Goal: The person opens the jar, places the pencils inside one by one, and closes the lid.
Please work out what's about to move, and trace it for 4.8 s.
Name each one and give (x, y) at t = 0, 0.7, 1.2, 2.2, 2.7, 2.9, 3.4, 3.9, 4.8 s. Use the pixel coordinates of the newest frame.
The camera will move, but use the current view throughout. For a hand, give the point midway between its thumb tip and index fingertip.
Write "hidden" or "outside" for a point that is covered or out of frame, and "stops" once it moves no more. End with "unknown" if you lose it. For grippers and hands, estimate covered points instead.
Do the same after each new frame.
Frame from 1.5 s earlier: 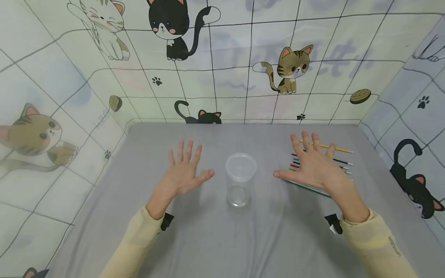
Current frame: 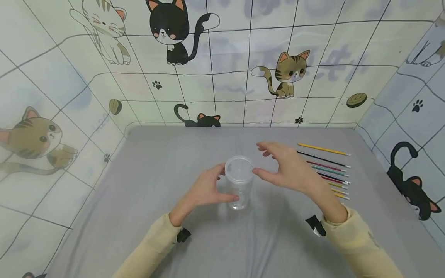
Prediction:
right hand: (258, 159) (242, 171) stops

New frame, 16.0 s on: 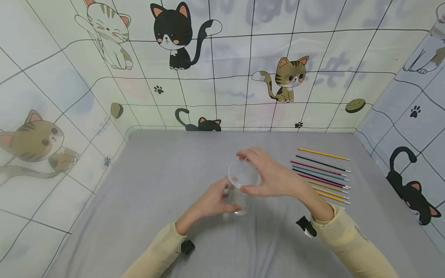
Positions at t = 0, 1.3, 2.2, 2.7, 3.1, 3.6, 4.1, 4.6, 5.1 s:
clear round plastic jar lid: (243, 172) (243, 173) (244, 174) (244, 174) (244, 174) (244, 173) (246, 172) (259, 170) (275, 178)
right hand: (242, 173) (244, 173) (243, 176) (244, 176) (245, 176) (245, 175) (247, 173) (260, 169) (277, 178)

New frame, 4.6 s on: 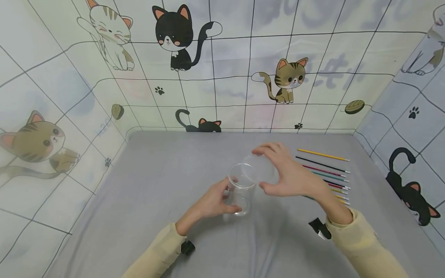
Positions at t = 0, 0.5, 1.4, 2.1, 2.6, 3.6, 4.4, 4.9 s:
clear round plastic jar lid: (259, 169) (274, 178) (268, 214) (264, 225) (262, 230) stops
right hand: (260, 168) (277, 177) (269, 215) (266, 227) (263, 232) (267, 212) (288, 187) (291, 185)

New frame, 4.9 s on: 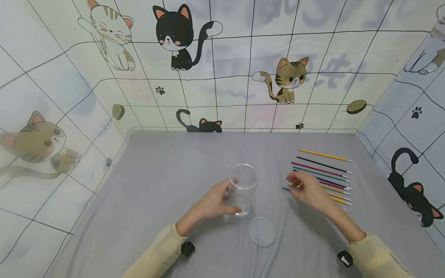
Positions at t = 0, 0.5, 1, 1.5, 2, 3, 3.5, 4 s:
teal pencil: (313, 198) (313, 198) (313, 198) (313, 198) (314, 199) (309, 189) (300, 169) (286, 149)
right hand: (292, 186) (294, 187) (295, 187) (295, 188) (294, 191) (298, 173) (296, 150) (287, 127)

